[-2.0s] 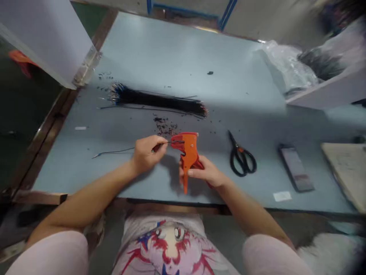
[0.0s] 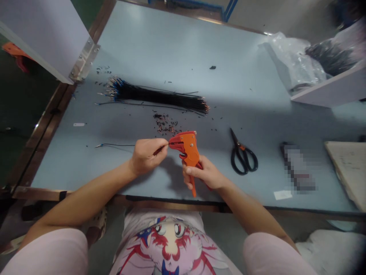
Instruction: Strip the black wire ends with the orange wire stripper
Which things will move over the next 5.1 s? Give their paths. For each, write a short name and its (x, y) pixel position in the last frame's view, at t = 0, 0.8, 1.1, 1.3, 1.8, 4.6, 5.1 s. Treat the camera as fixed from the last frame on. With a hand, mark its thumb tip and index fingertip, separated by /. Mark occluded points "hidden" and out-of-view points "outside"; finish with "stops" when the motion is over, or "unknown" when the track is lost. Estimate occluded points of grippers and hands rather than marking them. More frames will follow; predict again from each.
orange wire stripper: (190, 153) (200, 141) (198, 144) (197, 143) (199, 142) (200, 127) (195, 134)
single black wire: (132, 145) (127, 144) (127, 143) (125, 142) (125, 142) hidden (125, 133)
left hand: (166, 145)/(167, 148) (163, 139)/(164, 140) (162, 138)/(164, 139) (161, 138)/(163, 138) (163, 140)/(164, 139) unknown
right hand: (185, 169)/(187, 171) (199, 151)/(191, 148) (192, 156)/(189, 148) (190, 159)/(187, 149) (193, 157)/(188, 148) (191, 136)/(185, 134) (192, 146)/(185, 140)

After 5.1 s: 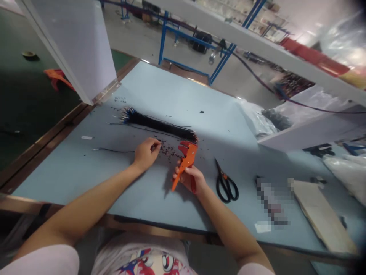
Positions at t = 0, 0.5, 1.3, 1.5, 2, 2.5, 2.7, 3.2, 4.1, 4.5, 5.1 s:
orange wire stripper: (188, 159) (185, 162) (184, 164) (184, 164) (184, 165) (184, 165) (185, 164) (186, 164) (187, 160) (185, 163) (179, 172)
single black wire: (129, 151) (138, 151) (138, 150) (139, 150) (139, 150) (139, 150) (139, 150) (141, 150) (138, 148) (136, 148) (135, 149)
left hand: (160, 146)/(161, 145) (165, 149)/(166, 150) (167, 152)/(168, 152) (167, 153)/(168, 153) (167, 154)/(168, 154) (167, 154)/(169, 154) (167, 154)/(168, 155) (167, 154)/(168, 156) (166, 152)/(167, 153) (163, 150)/(165, 149) (162, 148)/(162, 147)
right hand: (185, 169)/(180, 163) (184, 170)/(178, 169) (180, 175)/(174, 173) (179, 174)/(174, 174) (179, 172)/(175, 174) (179, 172)/(177, 175) (179, 172)/(177, 175) (179, 170)/(180, 178) (183, 167)/(180, 165) (184, 168)/(179, 169) (176, 179)/(175, 178)

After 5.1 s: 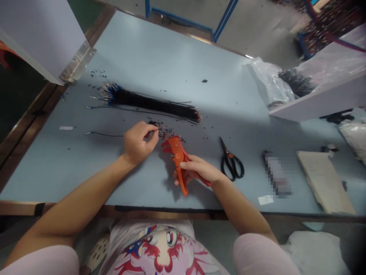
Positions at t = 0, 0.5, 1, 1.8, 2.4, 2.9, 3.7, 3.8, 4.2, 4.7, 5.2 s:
orange wire stripper: (179, 157) (192, 147) (187, 147) (182, 153) (181, 154) (181, 154) (186, 151) (185, 151) (176, 157) (203, 142) (203, 144)
single black wire: (122, 136) (124, 140) (127, 143) (127, 149) (126, 147) (127, 146) (123, 155) (123, 155) (123, 149) (127, 147) (133, 155)
left hand: (156, 132)/(157, 131) (157, 131)/(147, 143) (163, 142)/(160, 147) (163, 142)/(160, 149) (160, 142)/(157, 148) (160, 144)/(158, 149) (161, 134)/(155, 137) (160, 133)/(156, 136) (155, 127)/(158, 126) (173, 153)/(175, 150) (176, 161)/(179, 157)
right hand: (176, 166)/(175, 164) (189, 166)/(182, 153) (182, 162)/(180, 153) (175, 170)/(174, 157) (175, 173)/(175, 160) (175, 172)/(174, 159) (184, 172)/(176, 157) (185, 172)/(177, 156) (178, 162)/(174, 160) (184, 157)/(190, 144) (184, 155)/(189, 148)

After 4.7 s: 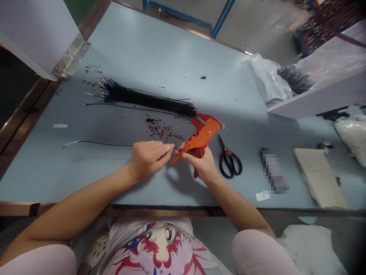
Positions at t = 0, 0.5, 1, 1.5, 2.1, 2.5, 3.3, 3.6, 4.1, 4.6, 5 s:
orange wire stripper: (201, 140) (201, 141) (197, 141) (201, 143) (201, 141) (196, 142) (179, 149) (180, 149) (183, 149) stops
single black wire: (124, 145) (130, 153) (130, 151) (138, 152) (128, 149) (132, 151) (122, 146) (121, 148) (124, 143) stops
left hand: (171, 151)/(174, 148) (174, 159)/(177, 155) (173, 157)/(174, 152) (177, 161)/(173, 158) (169, 150)/(168, 150) (172, 157)/(176, 156) (158, 132)/(160, 130) (158, 132)/(159, 131) (161, 136)/(164, 136) stops
right hand: (183, 154)/(189, 142) (183, 153)/(188, 145) (180, 154)/(183, 148) (178, 156)/(180, 154) (183, 152)/(185, 145) (182, 155)/(185, 149) (174, 162)/(173, 156) (177, 162)/(171, 156) (178, 164)/(173, 158) (177, 164)/(176, 161) (177, 163)/(177, 162)

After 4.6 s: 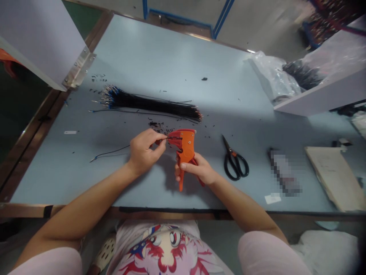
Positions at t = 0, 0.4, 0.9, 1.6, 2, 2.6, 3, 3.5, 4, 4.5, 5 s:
orange wire stripper: (187, 151) (187, 152) (187, 151) (201, 140) (187, 148) (187, 149) (190, 149) (188, 151) (189, 151) (190, 151) (202, 138)
left hand: (164, 140)/(168, 140) (164, 141)/(167, 141) (163, 141)/(166, 143) (158, 136)/(160, 137) (160, 136)/(161, 137) (161, 137)/(163, 138) (163, 139)/(165, 139) (165, 141)/(166, 142) (165, 142)/(166, 143) (165, 143)/(166, 145) (161, 138)/(162, 138)
right hand: (180, 166)/(179, 163) (180, 165)/(180, 164) (178, 168)/(181, 164) (193, 148)/(195, 152) (185, 162)/(180, 159) (184, 166)/(180, 160) (185, 166)/(182, 160) (183, 167)/(182, 164) (182, 166)/(184, 166) (183, 165)/(187, 169) (195, 145)/(193, 147)

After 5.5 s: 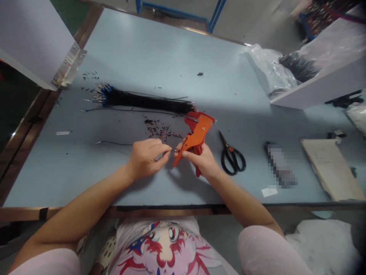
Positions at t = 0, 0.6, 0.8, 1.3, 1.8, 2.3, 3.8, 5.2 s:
orange wire stripper: (196, 137) (202, 134) (195, 136) (190, 139) (191, 139) (190, 141) (184, 152) (183, 150)
single black wire: (130, 144) (111, 140) (111, 146) (115, 144) (115, 144) (117, 143) (134, 155) (135, 157)
left hand: (168, 151)/(170, 151) (157, 141)/(158, 142) (151, 133)/(154, 132) (156, 137)/(158, 135) (157, 137)/(159, 136) (157, 138)/(159, 137) (174, 152)/(175, 150) (174, 150)/(175, 147)
right hand: (182, 152)/(185, 142) (185, 146)/(191, 142) (182, 148)/(185, 139) (181, 154)/(178, 144) (180, 158)/(177, 141) (182, 159)/(176, 143) (183, 168)/(176, 164) (186, 163)/(177, 162)

